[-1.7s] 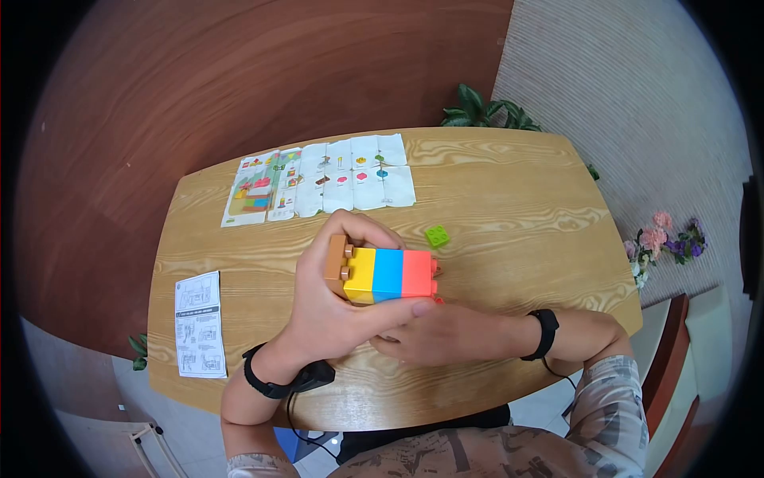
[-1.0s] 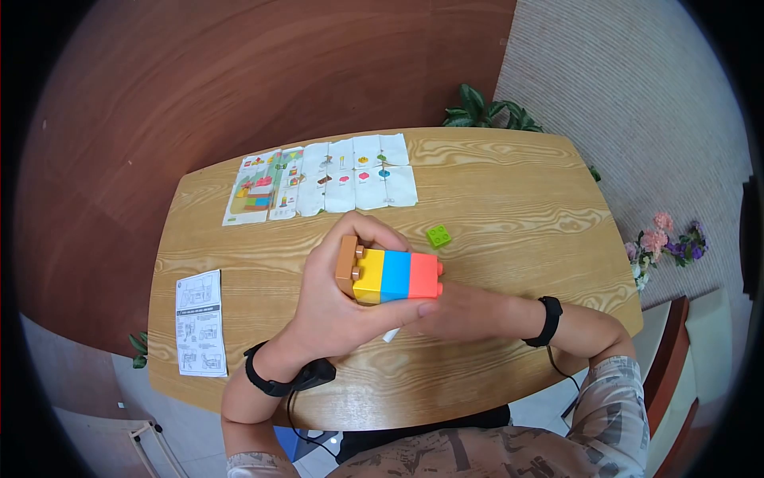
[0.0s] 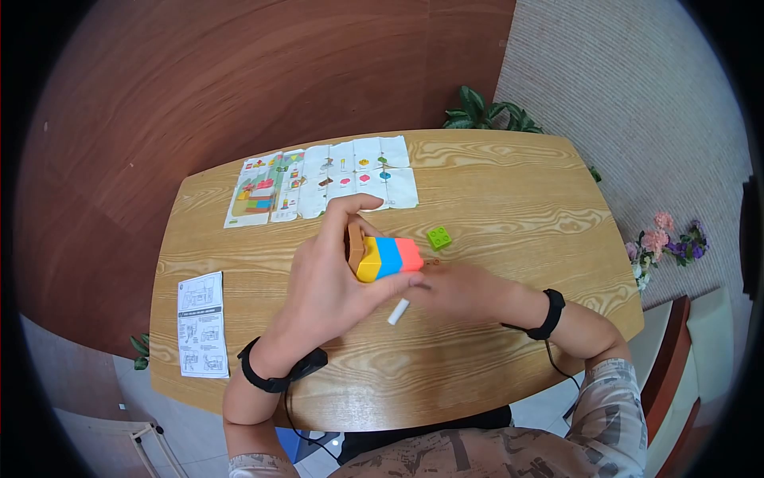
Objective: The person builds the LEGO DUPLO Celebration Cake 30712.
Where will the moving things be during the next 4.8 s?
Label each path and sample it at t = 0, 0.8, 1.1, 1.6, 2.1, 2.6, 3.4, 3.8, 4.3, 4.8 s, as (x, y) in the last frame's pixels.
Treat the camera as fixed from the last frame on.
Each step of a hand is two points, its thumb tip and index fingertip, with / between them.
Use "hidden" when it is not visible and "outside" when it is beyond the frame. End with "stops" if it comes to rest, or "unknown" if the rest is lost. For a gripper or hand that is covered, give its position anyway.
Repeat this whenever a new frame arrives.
stack of coral, blue and yellow bricks on a brown base: (386, 257) (395, 279) (394, 280) (398, 297) (400, 285) (398, 289) (385, 284) (375, 287) (383, 291) (381, 269)
white toy candle with yellow flame: (400, 308) (424, 268) (426, 268) (434, 256) (439, 246) (439, 245) (438, 244) (432, 246) (421, 261) (433, 260)
white rounded brick: hidden (448, 262) (449, 262) (462, 248) (467, 239) (468, 238) (469, 238) (470, 239) (461, 250) (466, 250)
left hand: (417, 275)/(378, 223) (402, 298)/(416, 248) (399, 304)/(413, 260) (397, 314)/(421, 283) (400, 298)/(411, 268) (391, 298)/(414, 266) (378, 294)/(387, 266) (395, 297)/(388, 239) (375, 297)/(374, 285) (380, 283)/(376, 261)
right hand: (419, 304)/(407, 291) (435, 273)/(420, 257) (439, 271)/(434, 259) (453, 256)/(452, 247) (458, 247)/(454, 237) (459, 245)/(456, 235) (459, 243)/(457, 234) (456, 248)/(451, 236) (445, 259)/(442, 249) (453, 263)/(448, 248)

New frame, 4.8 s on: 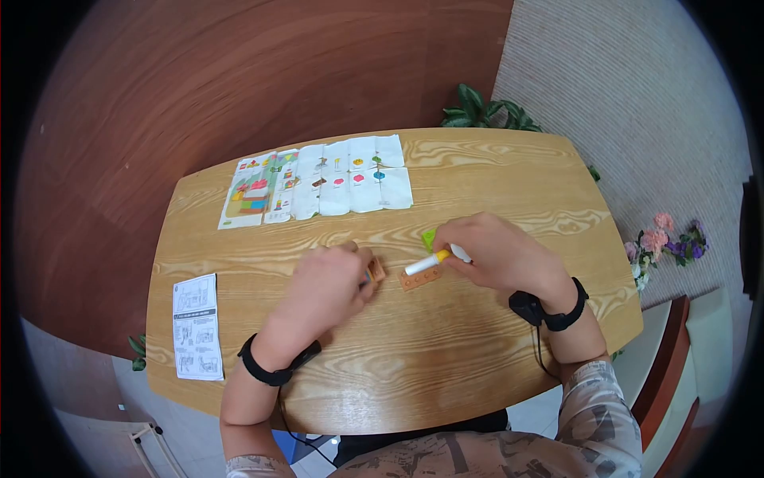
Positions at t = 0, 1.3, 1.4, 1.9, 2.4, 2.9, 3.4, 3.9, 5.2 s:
stack of coral, blue and yellow bricks on a brown base: (374, 272) (355, 252) (352, 254) (358, 255) (338, 273) (340, 284) (316, 279) stops
white toy candle with yellow flame: (426, 263) (406, 295) (406, 295) (406, 295) (406, 295) (406, 295) (406, 295) (410, 302) (393, 274)
white rounded brick: (461, 253) (431, 264) (429, 265) (428, 270) hidden hidden hidden (430, 280) (425, 286)
left hand: (373, 286)/(369, 264) (403, 256)/(389, 230) (403, 257)/(389, 232) (405, 260)/(391, 231) (338, 284)/(333, 260) (335, 294)/(338, 268) (389, 317)/(387, 282) (394, 297)/(391, 281) (386, 281)/(392, 266)
right hand: (447, 266)/(442, 251) (407, 278)/(417, 249) (407, 281)/(416, 249) (404, 291)/(410, 212) (426, 304)/(406, 269) (426, 301)/(416, 284) (424, 298)/(421, 283) (432, 296)/(424, 271) (428, 291)/(423, 281)

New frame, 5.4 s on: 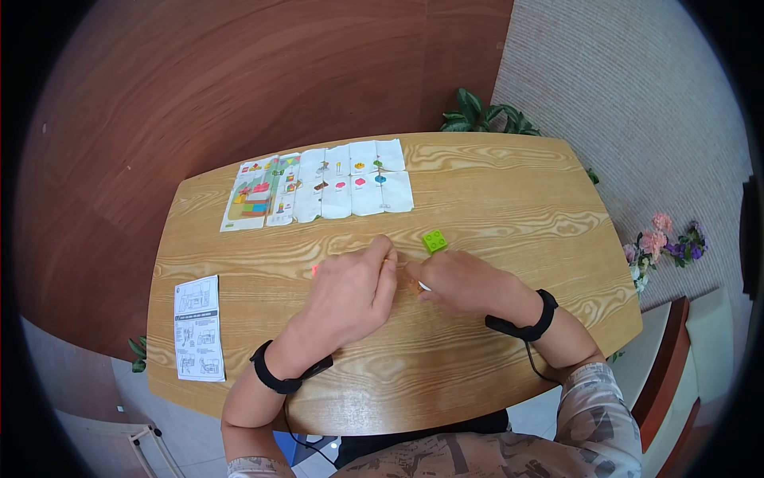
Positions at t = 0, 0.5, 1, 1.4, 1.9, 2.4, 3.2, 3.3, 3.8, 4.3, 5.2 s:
white toy candle with yellow flame: (392, 272) (383, 268) (391, 279) (393, 290) (375, 278) (356, 265) (340, 265) (354, 295) (343, 324) (345, 327) (339, 332)
light brown 2x4 plate: (411, 278) (421, 259) (407, 262) (403, 250) (426, 277) (365, 238) (377, 270) (389, 295) (340, 339) (333, 351) (318, 358)
white rounded brick: (425, 287) (445, 252) (442, 252) (453, 316) (454, 269) (454, 230) hidden hidden hidden hidden hidden
coral flower piece: hidden hidden (447, 293) (425, 293) (395, 293) (362, 293) (366, 324) (378, 348) (364, 373) (361, 371) (354, 368)
lime green 2x2 brick: (434, 241) (434, 241) (434, 241) (434, 241) (434, 241) (434, 241) (375, 242) (368, 242) (337, 243) (316, 267) hidden
left hand: (392, 268)/(388, 262) (420, 284)/(386, 247) (425, 279)/(395, 263) (395, 240)/(411, 256) (403, 268)/(433, 280) (332, 226)/(363, 254) (354, 249)/(380, 251) (376, 281)/(396, 260) (392, 326)/(402, 297) (396, 329)/(401, 310) (394, 342)/(394, 310)
right hand: (424, 296)/(424, 282) (423, 277)/(417, 254) (415, 277)/(407, 249) (412, 305)/(405, 281) (400, 342)/(387, 333) (441, 232)/(429, 198) (415, 269)/(403, 250) (394, 279)/(375, 253) (344, 273)/(337, 260) (325, 293)/(322, 278) (308, 296)/(314, 284)

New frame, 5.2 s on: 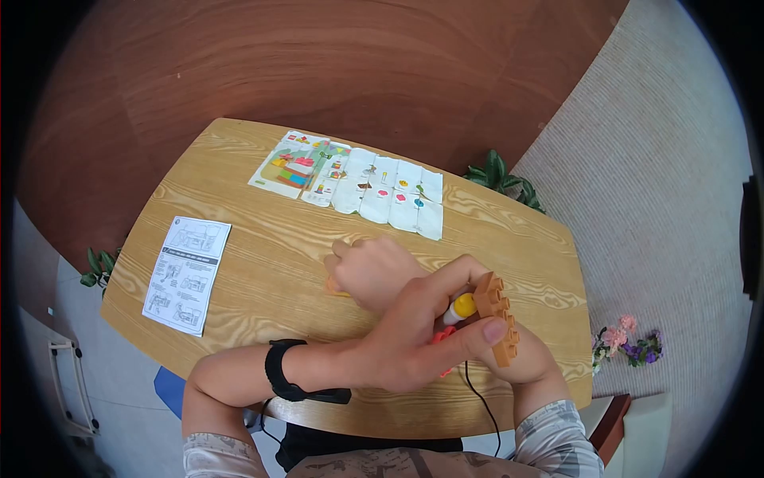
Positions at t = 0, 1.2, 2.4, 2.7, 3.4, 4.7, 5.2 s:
white toy candle with yellow flame: (457, 312) (391, 249) (455, 296) (448, 299) (463, 271) (424, 251) (394, 253)
light brown 2x4 plate: (497, 318) (436, 247) hidden hidden (439, 280) (393, 234) (382, 223)
white rounded brick: hidden (450, 297) (494, 297) (473, 306) (507, 275) (440, 264) (405, 266)
coral flower piece: (445, 349) (419, 292) hidden hidden hidden hidden hidden
left hand: (505, 326)/(493, 306) (438, 265)/(421, 220) (460, 316)/(451, 298) (445, 318)/(428, 296) (441, 294)/(420, 273) (401, 242)/(373, 231) (391, 229)/(369, 217)
right hand: (340, 281)/(350, 272) (416, 300)/(409, 275) (455, 303)/(462, 294) (446, 309)/(458, 296) (461, 276)/(471, 263) (415, 261)/(420, 249) (387, 265)/(399, 250)

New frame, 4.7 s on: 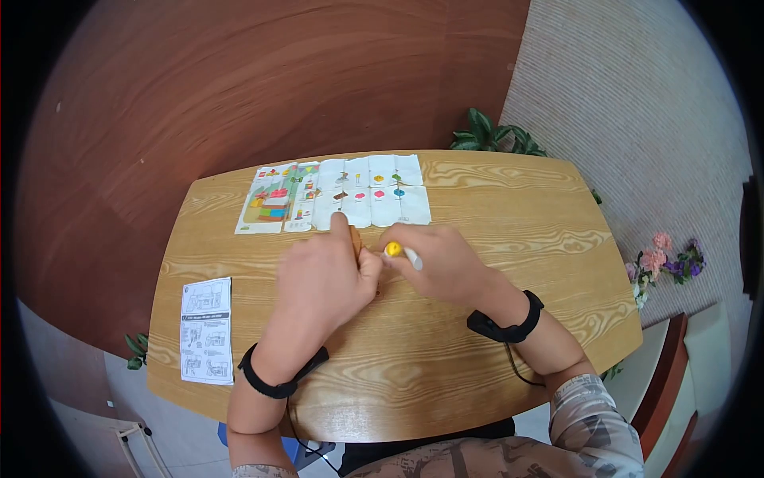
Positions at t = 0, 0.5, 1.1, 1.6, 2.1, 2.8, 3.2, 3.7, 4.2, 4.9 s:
white toy candle with yellow flame: (392, 251) (366, 260) (356, 265) (358, 263) (361, 258) (367, 252) (382, 250) (396, 256) stops
light brown 2x4 plate: (356, 244) (336, 239) (317, 225) (325, 226) (343, 269) (353, 266) (367, 270) (379, 275) (377, 275) (343, 250)
white rounded brick: (413, 258) (382, 269) (380, 269) (379, 268) (382, 260) (390, 248) (405, 249) (417, 256) (421, 252) (476, 227)
left hand: (365, 250)/(337, 247) (346, 242)/(321, 238) (334, 224)/(305, 223) (335, 225)/(310, 221) (345, 278)/(333, 271) (360, 279)/(342, 273) (374, 282)/(360, 267) (383, 289)/(373, 270) (381, 287)/(368, 276) (353, 251)/(351, 213)
right hand: (385, 264)/(388, 250) (363, 274)/(371, 256) (358, 277)/(363, 261) (354, 279)/(363, 259) (355, 277)/(361, 254) (359, 272)/(372, 255) (378, 269)/(388, 253) (397, 270)/(405, 262) (396, 270)/(401, 259) (440, 253)/(427, 191)

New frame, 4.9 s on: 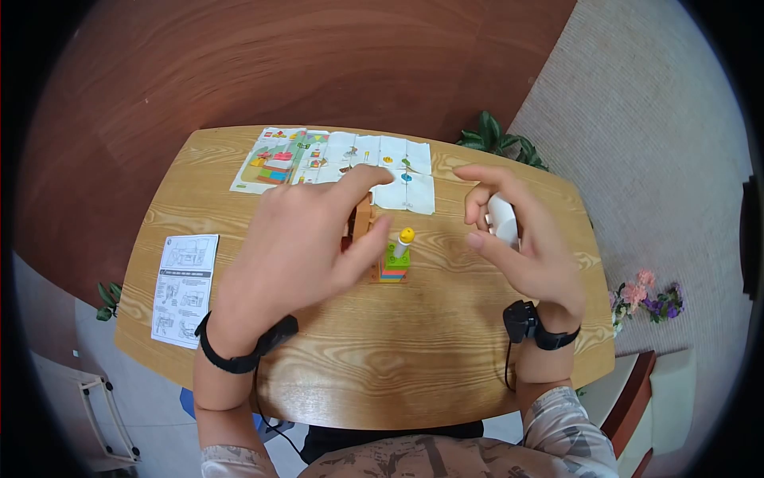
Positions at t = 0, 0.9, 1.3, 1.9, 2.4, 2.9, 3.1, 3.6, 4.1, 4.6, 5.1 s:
light brown 2x4 plate: (362, 221) (436, 259) (436, 267) (453, 292) (432, 279) (450, 301) (449, 291) (439, 300) (443, 317) (437, 318) (448, 316)
white rounded brick: (503, 222) (499, 269) (482, 274) (494, 305) (482, 294) (500, 332) (506, 324) (491, 294) (485, 302) (479, 312) (491, 319)
coral flower piece: hidden (407, 286) (407, 278) (425, 296) (407, 294) (418, 300) (416, 299) (421, 323) (410, 331) (404, 338) (410, 329)
left hand: (373, 225)/(377, 185) (471, 311)/(451, 211) (468, 309)/(451, 242) (474, 339)/(447, 287) (475, 334)/(455, 275) (470, 353)/(472, 290) (464, 332)/(471, 282) (452, 258)/(476, 256) (418, 282)/(461, 250) (414, 314)/(469, 248) (434, 299)/(454, 270)
right hand: (462, 241)/(460, 177) (490, 319)/(465, 207) (484, 304)/(437, 220) (521, 321)/(454, 282) (439, 388)/(441, 246) (473, 383)/(472, 295) (458, 409)/(494, 282) (462, 404)/(497, 232) (483, 418)/(487, 242) (460, 412)/(484, 246) (446, 399)/(492, 263)

